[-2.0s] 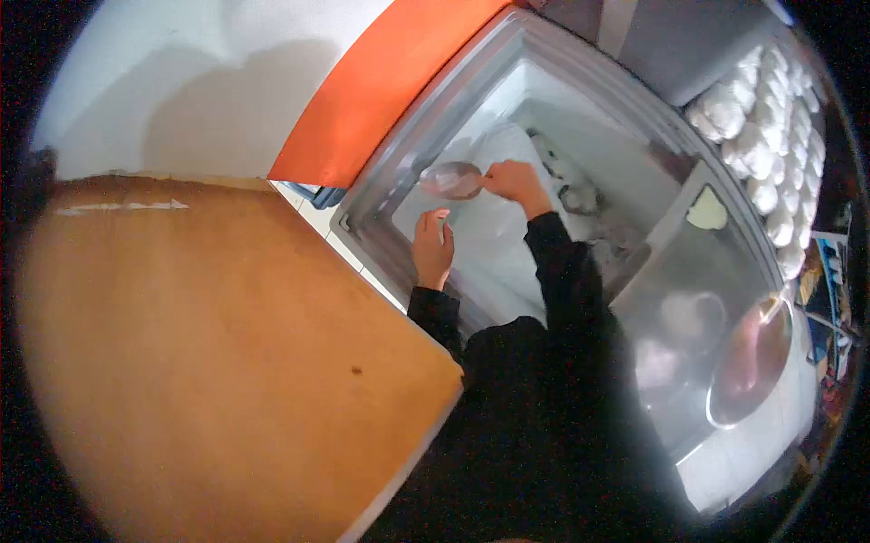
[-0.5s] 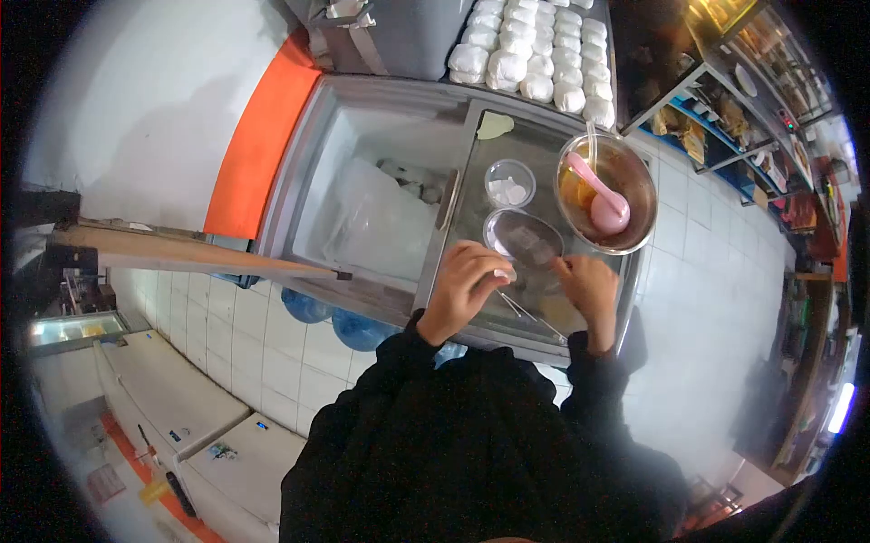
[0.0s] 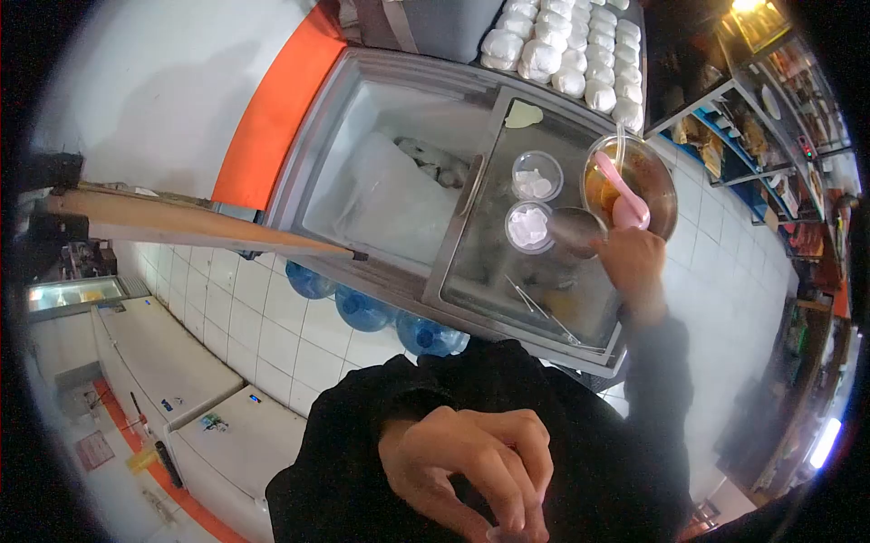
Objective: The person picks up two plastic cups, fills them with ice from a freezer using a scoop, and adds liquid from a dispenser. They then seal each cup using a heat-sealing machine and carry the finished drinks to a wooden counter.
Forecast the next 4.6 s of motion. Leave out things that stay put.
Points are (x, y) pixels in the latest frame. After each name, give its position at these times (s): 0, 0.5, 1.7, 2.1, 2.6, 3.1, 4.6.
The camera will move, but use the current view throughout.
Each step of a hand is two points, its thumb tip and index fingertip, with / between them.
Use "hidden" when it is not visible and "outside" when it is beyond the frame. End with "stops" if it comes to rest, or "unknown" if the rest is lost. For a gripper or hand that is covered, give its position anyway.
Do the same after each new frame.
metal ice scoop: (576, 232) (541, 193) (404, 144) (402, 202) hidden hidden (388, 195)
white plastic bag of ice: (398, 200) (398, 200) (401, 195) (408, 184) (406, 184) (405, 182) (403, 200)
left hand: (468, 542)/(503, 527) (408, 359)/(417, 348) (395, 216)/(395, 206) (441, 222)/(444, 219) (444, 214)/(442, 204) (435, 231)/(433, 229) (436, 234)/(433, 226)
right hand: (592, 241)/(615, 245) (581, 203)/(611, 210) (423, 138)/(437, 128) (416, 198)/(417, 198) (400, 188)/(400, 190) (389, 209)/(392, 208) (371, 164)/(382, 176)

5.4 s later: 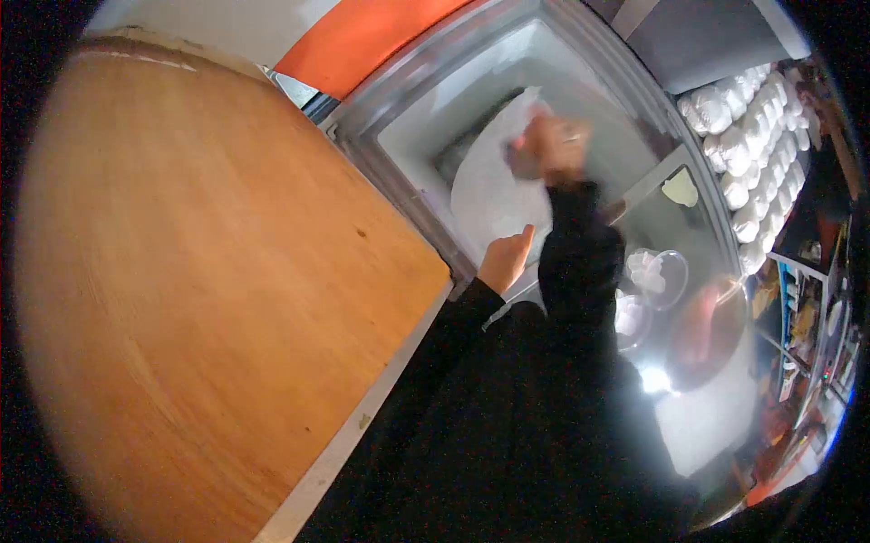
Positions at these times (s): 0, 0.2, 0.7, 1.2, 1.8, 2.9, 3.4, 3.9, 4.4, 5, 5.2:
metal ice scoop: (525, 157) (508, 194) (513, 171) (527, 163) (486, 202) (504, 144) (486, 175) (495, 180) (490, 175) stops
white plastic bag of ice: (498, 187) (500, 186) (496, 185) (497, 188) (515, 169) (501, 181) (520, 162) (520, 162) (519, 151) stops
left hand: (523, 248)/(526, 231) (525, 244)/(526, 233) (520, 254)/(523, 237) (512, 255)/(522, 230) (510, 251)/(513, 238) (506, 252)/(513, 234) (496, 246)/(507, 220) (500, 245)/(506, 226) stops
right hand: (513, 133)/(512, 140) (499, 135)/(505, 160) (522, 122)/(523, 159) (536, 129)/(531, 156) (482, 161)/(492, 171) (501, 122)/(503, 138) (467, 151)/(476, 162) (475, 150)/(478, 157) (496, 160)/(497, 160) (482, 165)/(489, 161) (490, 167)/(494, 159)

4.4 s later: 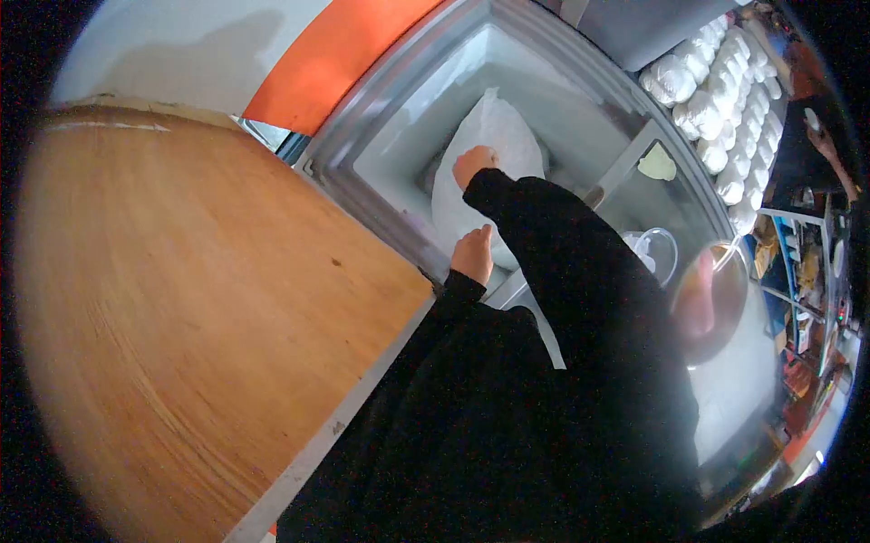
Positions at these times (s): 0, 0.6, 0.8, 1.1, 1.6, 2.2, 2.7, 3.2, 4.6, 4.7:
metal ice scoop: (466, 185) (462, 181) (464, 184) (467, 204) (468, 208) (568, 170) (676, 284) (711, 310) hidden hidden
white plastic bag of ice: (489, 156) (488, 158) (487, 153) (487, 154) (485, 167) (487, 188) (494, 185) (493, 185) (500, 169) (494, 164)
left hand: (483, 240)/(485, 228) (485, 247)/(486, 232) (484, 246)/(486, 234) (486, 247)/(487, 234) (483, 243)/(484, 232) (482, 228)/(472, 224) (466, 211)/(455, 212) (465, 211)/(454, 215) (510, 247)/(505, 250) (509, 245)/(504, 247)
right hand: (469, 169)/(470, 169) (458, 176)/(464, 171) (465, 177)/(468, 168) (476, 194)/(476, 178) (485, 187)/(494, 173) (611, 181)/(610, 177) (706, 301)/(707, 304) (727, 316)/(737, 314) (472, 182)/(476, 182) (465, 176)/(470, 175)

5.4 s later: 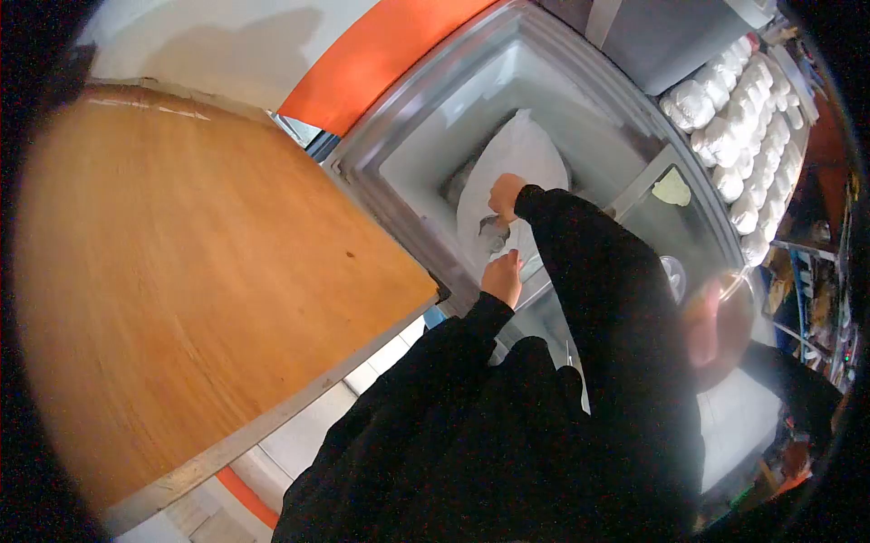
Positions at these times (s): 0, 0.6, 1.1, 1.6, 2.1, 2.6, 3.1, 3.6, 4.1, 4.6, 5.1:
metal ice scoop: (495, 232) (504, 212) (535, 200) (655, 352) (648, 376) (648, 373) (646, 371) (659, 380) (655, 373) (492, 215) (469, 198)
white plastic bag of ice: (514, 174) (510, 192) (506, 200) (522, 208) (522, 208) (520, 209) (521, 209) (519, 207) (520, 204) (502, 206) (511, 188)
left hand: (520, 258)/(514, 258) (518, 258)/(513, 257) (515, 257)/(510, 255) (500, 241)/(493, 240) (492, 236)/(486, 231) (487, 231)/(478, 232) (487, 232)/(480, 232) (485, 233)/(479, 233) (489, 231)/(482, 231) (493, 236)/(487, 234) (492, 239)/(487, 235)
right hand: (499, 219)/(505, 204) (526, 199)/(537, 188) (568, 196)/(575, 192) (681, 367)/(686, 362) (667, 393)/(668, 394) (659, 395)/(657, 396) (655, 390)/(649, 390) (662, 403)/(655, 404) (656, 397)/(647, 399) (521, 223)/(535, 229) (464, 200)/(468, 195)

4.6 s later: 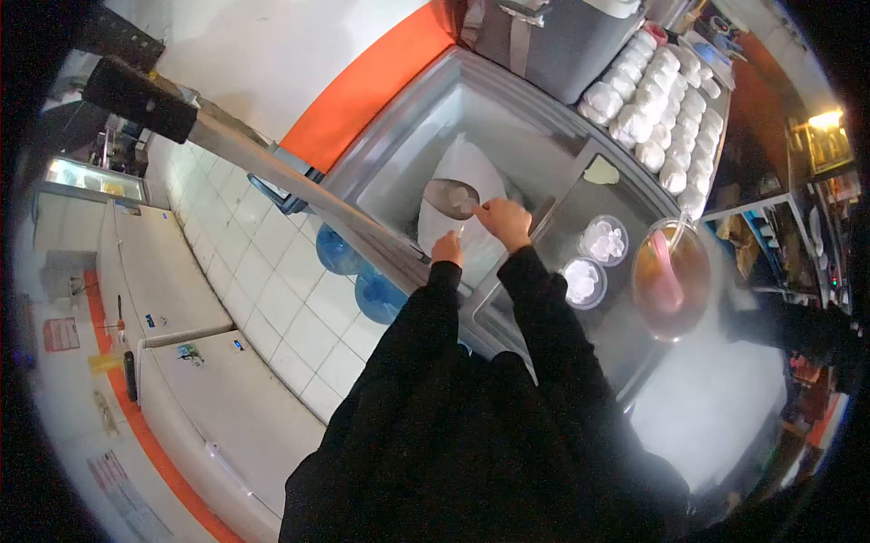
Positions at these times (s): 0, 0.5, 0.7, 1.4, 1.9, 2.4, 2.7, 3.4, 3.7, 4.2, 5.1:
metal ice scoop: (453, 198) (435, 198) (429, 197) (429, 197) (429, 197) (429, 197) (429, 197) hidden hidden hidden hidden
clear plastic cup: (582, 282) (582, 282) (582, 282) (582, 282) (578, 284) (607, 304) (618, 296) (607, 343) (592, 332) (599, 335) (606, 342)
clear plastic cup: (604, 240) (604, 240) (604, 240) (604, 240) (604, 240) (604, 240) (604, 240) (604, 240) (604, 240) (604, 240) (522, 234)
sliding glass freezer lid: (591, 285) (591, 285) (591, 285) (591, 285) (591, 285) (591, 285) (587, 286) (580, 281) (564, 260) (570, 255) (554, 251)
left hand: (458, 234)/(453, 234) (459, 238)/(454, 238) (442, 228)/(436, 228) (429, 219)/(423, 205) (573, 295)/(569, 261) (568, 269)/(551, 234) (544, 225)/(530, 215) (527, 213)/(517, 201) (505, 196)/(495, 187) (561, 227)/(533, 170) (538, 252)/(515, 208)
right hand: (476, 203)/(488, 210) (432, 212)/(435, 208) (418, 232)/(421, 214) (576, 343)/(582, 335) (579, 306)/(606, 272) (589, 302)/(628, 284) (600, 297)/(641, 278) (589, 343)/(627, 324) (577, 332)/(608, 315) (582, 333)/(618, 319) (583, 342)/(629, 327)

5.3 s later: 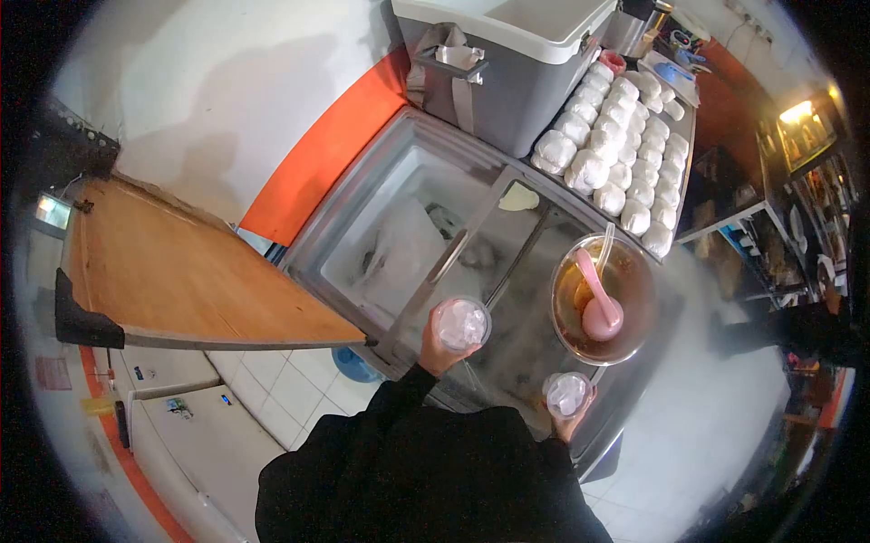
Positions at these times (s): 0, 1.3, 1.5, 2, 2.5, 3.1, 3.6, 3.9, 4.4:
clear plastic cup: (567, 395) (493, 354) (480, 348) (453, 333) (443, 320) (396, 468) outside outside hidden
clear plastic cup: (461, 324) (406, 333) (400, 333) (383, 345) (340, 369) (237, 430) (212, 487) outside outside
sliding glass freezer lid: (506, 315) (434, 279) (420, 274) (408, 266) (402, 279) stops
left hand: (477, 340)/(452, 297) (431, 342)/(394, 310) (424, 341)/(388, 311) (385, 346)/(373, 325) (369, 372)/(325, 347) (267, 449)/(239, 394) (211, 491)/(244, 455) outside unknown
right hand: (543, 399)/(589, 379) (467, 364)/(510, 339) (453, 360)/(489, 331) (430, 347)/(467, 317) (415, 337)/(455, 309) (356, 469)/(411, 457) outside outside unknown

